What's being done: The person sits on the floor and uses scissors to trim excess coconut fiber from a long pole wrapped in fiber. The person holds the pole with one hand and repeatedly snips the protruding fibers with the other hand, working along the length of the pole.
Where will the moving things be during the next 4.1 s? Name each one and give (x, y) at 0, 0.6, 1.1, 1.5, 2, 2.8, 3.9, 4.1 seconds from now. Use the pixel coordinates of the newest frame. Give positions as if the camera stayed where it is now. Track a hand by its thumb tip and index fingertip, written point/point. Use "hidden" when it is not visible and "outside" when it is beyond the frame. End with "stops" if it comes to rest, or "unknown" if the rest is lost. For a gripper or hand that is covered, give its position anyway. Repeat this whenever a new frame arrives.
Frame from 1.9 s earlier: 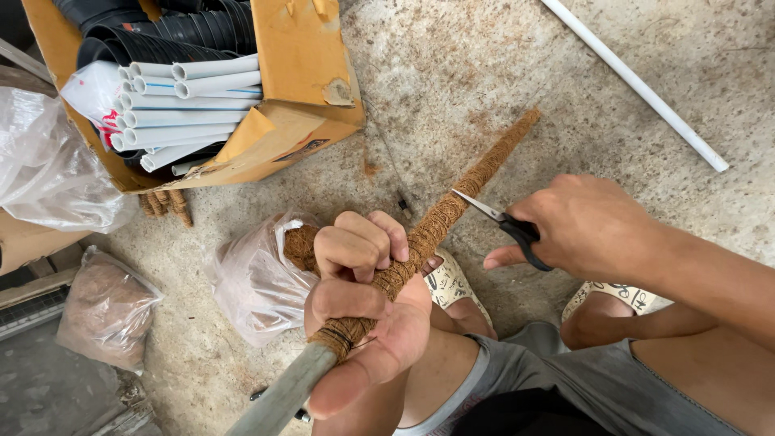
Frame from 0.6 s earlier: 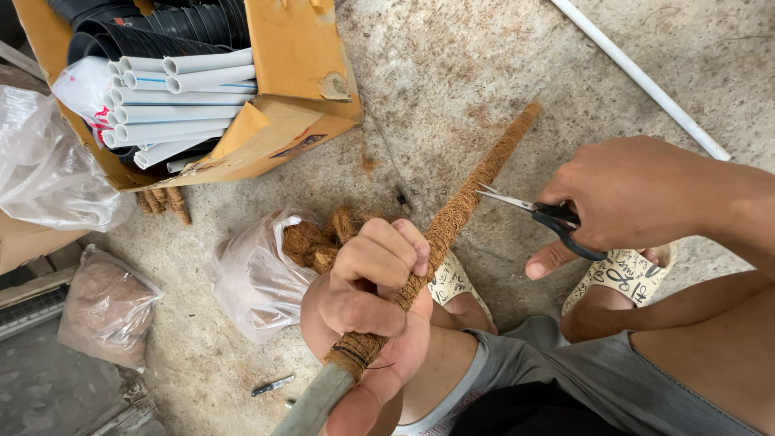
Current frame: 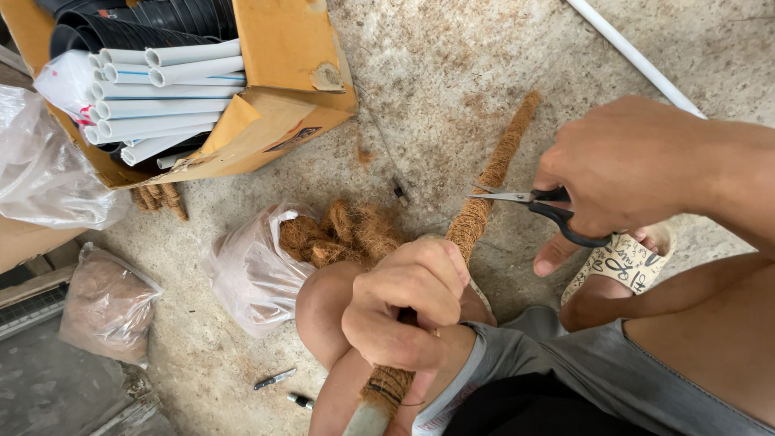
coconut fiber wrapped pole: (460, 237) (452, 238) (451, 241) (451, 241) (430, 233) (385, 222) (393, 226) (396, 227)
black-handled scissors: (538, 201) (548, 183) (544, 199) (545, 195) (522, 181) (481, 200) (499, 189) (499, 190)
left hand: (449, 399)/(441, 354) (445, 402)/(428, 352) (446, 408)/(423, 353) (441, 404)/(426, 354) (330, 423)/(397, 333) (319, 328)/(342, 281) (319, 336)/(349, 297) (313, 339)/(350, 305)
right hand: (547, 274)/(611, 229) (568, 248)/(634, 203) (570, 250)/(626, 213) (566, 244)/(628, 205) (524, 236)/(594, 206) (463, 255)/(533, 220) (492, 246)/(556, 214) (496, 238)/(558, 209)

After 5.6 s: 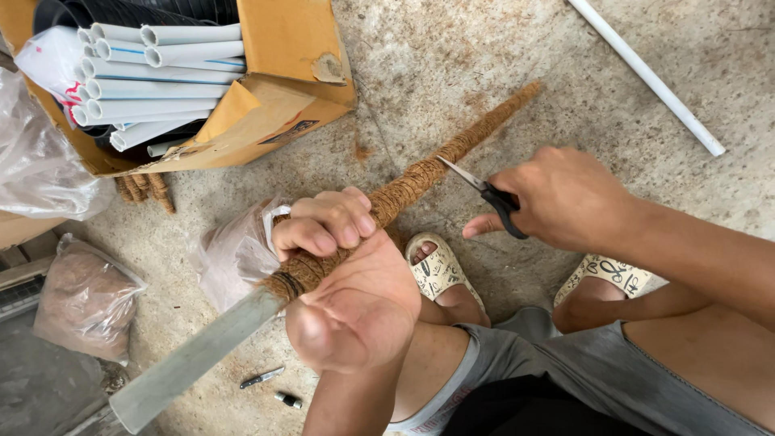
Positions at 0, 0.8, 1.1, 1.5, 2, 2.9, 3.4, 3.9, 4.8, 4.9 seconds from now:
coconut fiber wrapped pole: (379, 208) (375, 207) (375, 207) (378, 212) (384, 213) (365, 213) (349, 193) (411, 142) (361, 137) (358, 141)
black-handled scissors: (488, 193) (477, 196) (481, 193) (491, 180) (489, 180) (484, 188) (482, 170) (516, 175) (505, 164) (508, 165)
left hand: (308, 317)/(325, 247) (285, 315)/(307, 199) (283, 310)/(307, 201) (284, 333)/(322, 246) (288, 337)/(333, 257) (286, 293)/(317, 209) (307, 233)/(308, 170) (370, 22)/(384, 70) (412, 65)/(394, 144) (407, 70)/(386, 143)
right hand: (470, 233)/(536, 219) (454, 240)/(514, 220) (455, 234)/(522, 224) (471, 227)/(542, 208) (474, 226)/(537, 208) (461, 228)/(531, 214) (457, 219)/(530, 201) (461, 200)/(482, 199) (465, 211)/(528, 211) (468, 211)/(532, 213)

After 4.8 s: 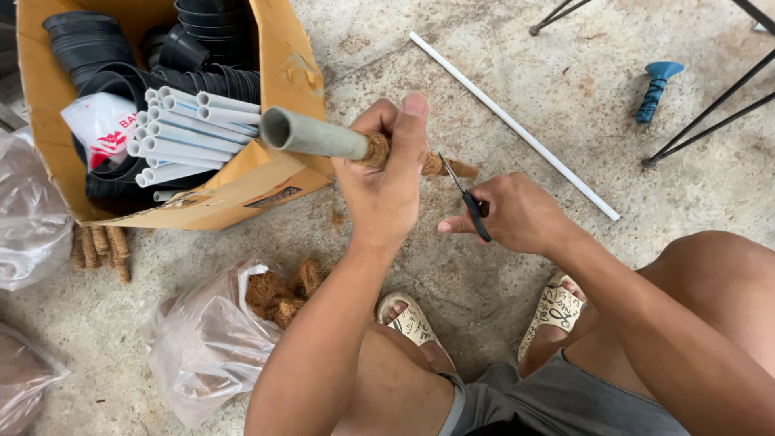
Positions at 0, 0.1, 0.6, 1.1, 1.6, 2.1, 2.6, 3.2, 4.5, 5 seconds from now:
coconut fiber wrapped pole: (381, 151) (379, 154) (377, 173) (379, 187) (380, 187) (379, 190) (379, 182) (384, 198) (404, 191) (412, 193)
black-handled scissors: (467, 199) (470, 198) (485, 193) (477, 198) (478, 205) (479, 207) (477, 213) (473, 216) stops
left hand: (418, 107)/(401, 159) (415, 110)/(396, 158) (421, 137)/(398, 179) (432, 153)/(396, 197) (428, 155)/(397, 200) (435, 162)/(402, 202) (395, 209)/(393, 197) (388, 224)/(394, 211) (402, 223)/(390, 231) (427, 243)/(410, 238)
right hand: (440, 234)/(487, 236) (443, 232)/(490, 236) (458, 230)/(505, 234) (452, 228)/(501, 230) (451, 236)/(497, 238) (452, 238)/(500, 239) (452, 246)/(505, 243) (452, 250)/(504, 246) (461, 253)/(514, 242) (455, 255)/(509, 244)

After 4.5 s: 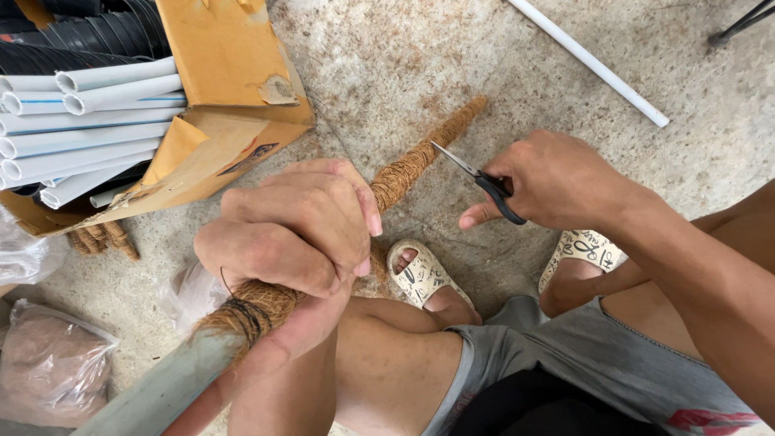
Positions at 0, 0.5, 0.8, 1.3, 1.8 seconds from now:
coconut fiber wrapped pole: (327, 242) (338, 248) (344, 252) stops
left hand: (301, 346)/(326, 292) (349, 376)/(353, 307) (310, 415)/(359, 304) (297, 396)/(350, 305) (242, 420)/(323, 309)
right hand: (466, 230)/(534, 208) (458, 234)/(528, 211) (452, 234)/(523, 211) (449, 239)/(522, 219) (455, 239)/(527, 225)

